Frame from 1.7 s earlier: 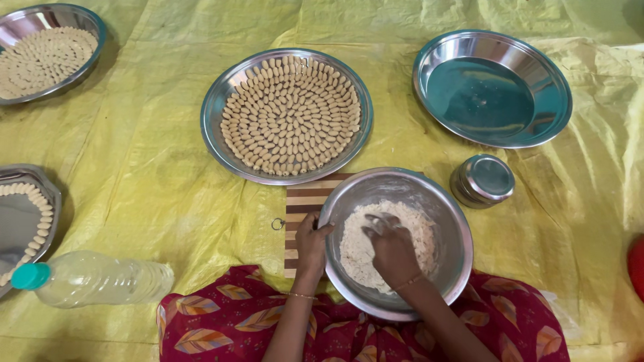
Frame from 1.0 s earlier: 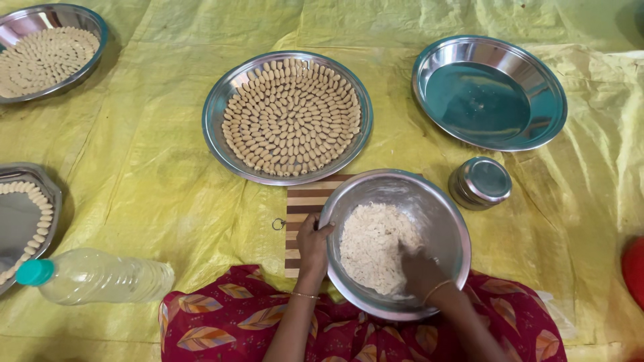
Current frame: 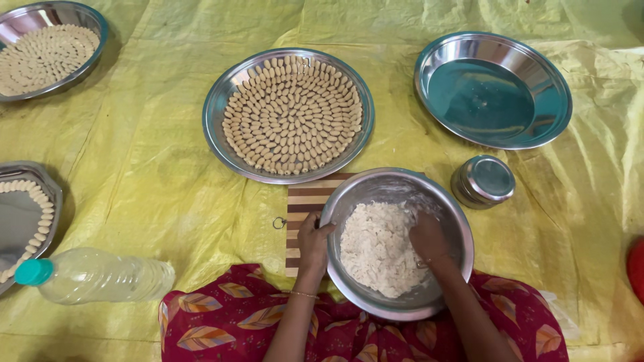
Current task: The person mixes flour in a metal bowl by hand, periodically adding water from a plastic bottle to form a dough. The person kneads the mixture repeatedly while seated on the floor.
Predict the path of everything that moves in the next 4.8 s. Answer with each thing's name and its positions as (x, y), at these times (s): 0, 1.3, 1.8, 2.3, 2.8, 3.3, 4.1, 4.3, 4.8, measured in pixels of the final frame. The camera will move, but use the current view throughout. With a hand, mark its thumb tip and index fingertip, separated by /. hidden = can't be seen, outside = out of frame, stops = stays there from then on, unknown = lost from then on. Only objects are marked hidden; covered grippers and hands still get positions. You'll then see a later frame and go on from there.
right hand: (415, 225)/(404, 204) (425, 242)/(415, 214) (410, 238)/(415, 210) (388, 244)/(366, 227) (411, 231)/(408, 220) (423, 270)/(422, 242) (414, 243)/(399, 221) (416, 244)/(409, 217) (382, 244)/(375, 229)

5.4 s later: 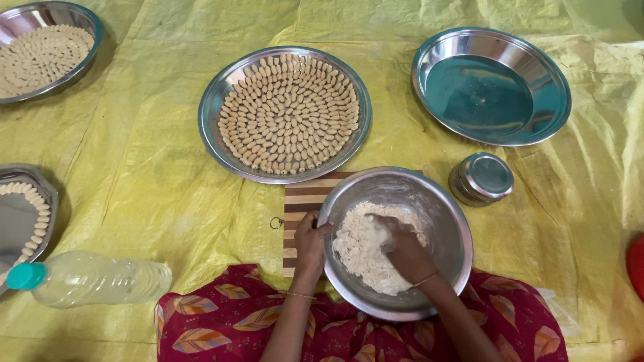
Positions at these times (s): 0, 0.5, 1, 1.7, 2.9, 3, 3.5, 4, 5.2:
left hand: (332, 224)/(329, 217) (331, 224)/(328, 217) (331, 223)/(328, 216) (332, 223)/(328, 217) (331, 223)/(328, 217) (332, 223)/(329, 217) (331, 224)/(327, 217) (332, 223)/(328, 217) (323, 222)/(317, 212)
right hand: (387, 244)/(374, 219) (356, 232)/(358, 207) (372, 233)/(362, 227) (386, 266)/(406, 211) (404, 230)/(413, 204) (397, 221)/(408, 204) (352, 271)/(346, 247) (368, 261)/(360, 223) (340, 259)/(350, 209)

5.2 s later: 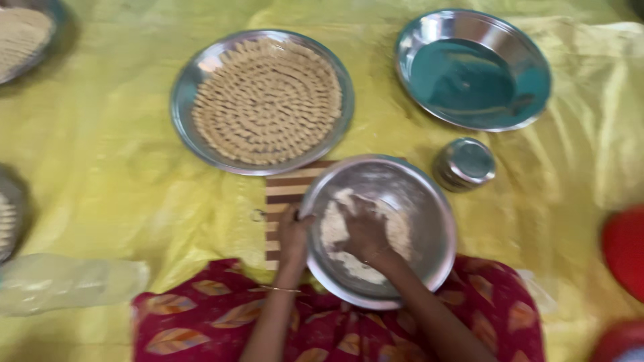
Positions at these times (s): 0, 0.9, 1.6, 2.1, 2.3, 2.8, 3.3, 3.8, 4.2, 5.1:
clear plastic water bottle: (62, 284) (62, 284) (62, 284) (62, 284) (62, 284) (62, 284) (62, 284) (62, 284) (62, 284) (196, 222)
teal bottle cap: (7, 283) (7, 283) (7, 283) (36, 281) (45, 281) (51, 268) (47, 271) outside hidden hidden
left hand: (314, 216)/(308, 207) (318, 221)/(314, 212) (308, 213)/(282, 200) (38, 285)/(46, 262) (39, 283)/(50, 261) (76, 260)/(42, 267) (74, 269)/(46, 265) outside (124, 315)/(45, 314) (214, 237)/(174, 205)
right hand: (333, 252)/(341, 202) (355, 234)/(373, 207) (395, 244)/(399, 222) (398, 244)/(398, 220) (401, 245)/(401, 222) (403, 246)/(402, 223) (403, 245)/(402, 228) (401, 243)/(400, 224) (399, 241)/(402, 218) (386, 243)/(382, 237)

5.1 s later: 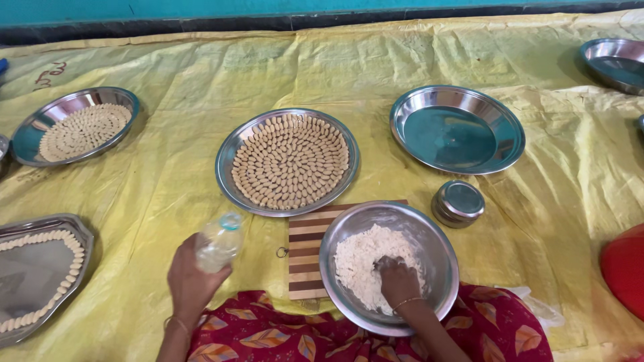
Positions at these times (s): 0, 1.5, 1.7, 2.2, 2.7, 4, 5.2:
clear plastic water bottle: (216, 248) (303, 271) (303, 270) (302, 272) (303, 271) (301, 274) (293, 267)
crumbly flour dough: (375, 266) (392, 272) (392, 272) (392, 272) (393, 276) (390, 273) (385, 283)
left hand: (230, 265)/(199, 235) (305, 274)/(324, 257) (307, 274)/(323, 256) (305, 274)/(325, 256) (305, 277)/(313, 253) (309, 282)/(325, 261) (307, 276)/(294, 243)
right hand: (389, 277)/(385, 272) (386, 276)/(376, 273) (385, 275)/(375, 273) (383, 275)/(373, 276) (369, 279)/(365, 287) (385, 279)/(374, 278) (417, 285)/(416, 291)

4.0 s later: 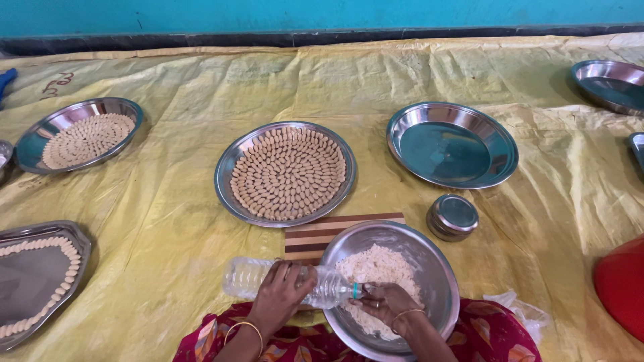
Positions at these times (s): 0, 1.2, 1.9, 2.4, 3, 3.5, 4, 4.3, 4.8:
clear plastic water bottle: (290, 284) (281, 276) (287, 283) (288, 283) (279, 277) (284, 280) (287, 282) (281, 273) (201, 250)
left hand: (297, 292)/(315, 271) (295, 286)/(283, 252) (292, 287)/(308, 267) (294, 291)/(310, 268) (287, 291)/(291, 256) (290, 280)/(302, 262) (290, 285)/(309, 266) (290, 273)/(284, 251) (225, 242)/(181, 243)
right hand: (373, 291)/(363, 289) (406, 297)/(405, 304) (373, 287)/(364, 288) (365, 285)/(356, 289) (407, 280)/(400, 284) (375, 278)/(369, 271) (365, 282)/(355, 287) (347, 280)/(345, 289) (394, 293)/(392, 302)

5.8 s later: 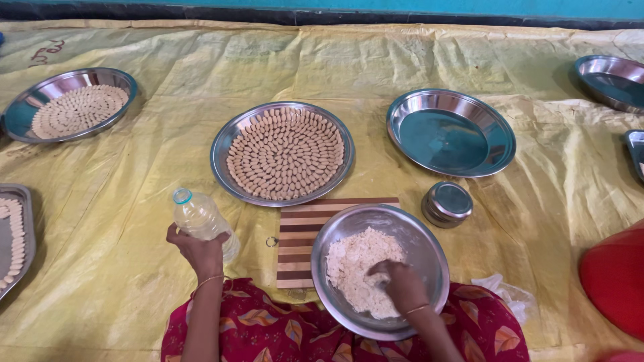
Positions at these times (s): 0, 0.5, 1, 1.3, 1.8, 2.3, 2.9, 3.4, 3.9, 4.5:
teal bottle cap: hidden hidden hidden hidden (174, 191) (188, 192) (196, 192) (199, 195) (187, 198) (187, 198)
left hand: (229, 231)/(177, 223) (239, 274)/(215, 249) (268, 334)/(267, 311) (247, 320)/(250, 306) (168, 192)/(167, 180) (182, 190)/(185, 183) (190, 196)/(191, 179) (198, 201)/(195, 184) (403, 313)/(385, 277) (425, 341)/(416, 336)
right hand: (381, 285)/(374, 279) (390, 271)/(383, 264) (395, 277)/(385, 259) (379, 284)/(375, 264) (379, 282)/(374, 262) (379, 282)/(372, 263) (376, 281)/(374, 262) (377, 281)/(373, 262) (374, 279)/(373, 271) (373, 276)/(374, 265)

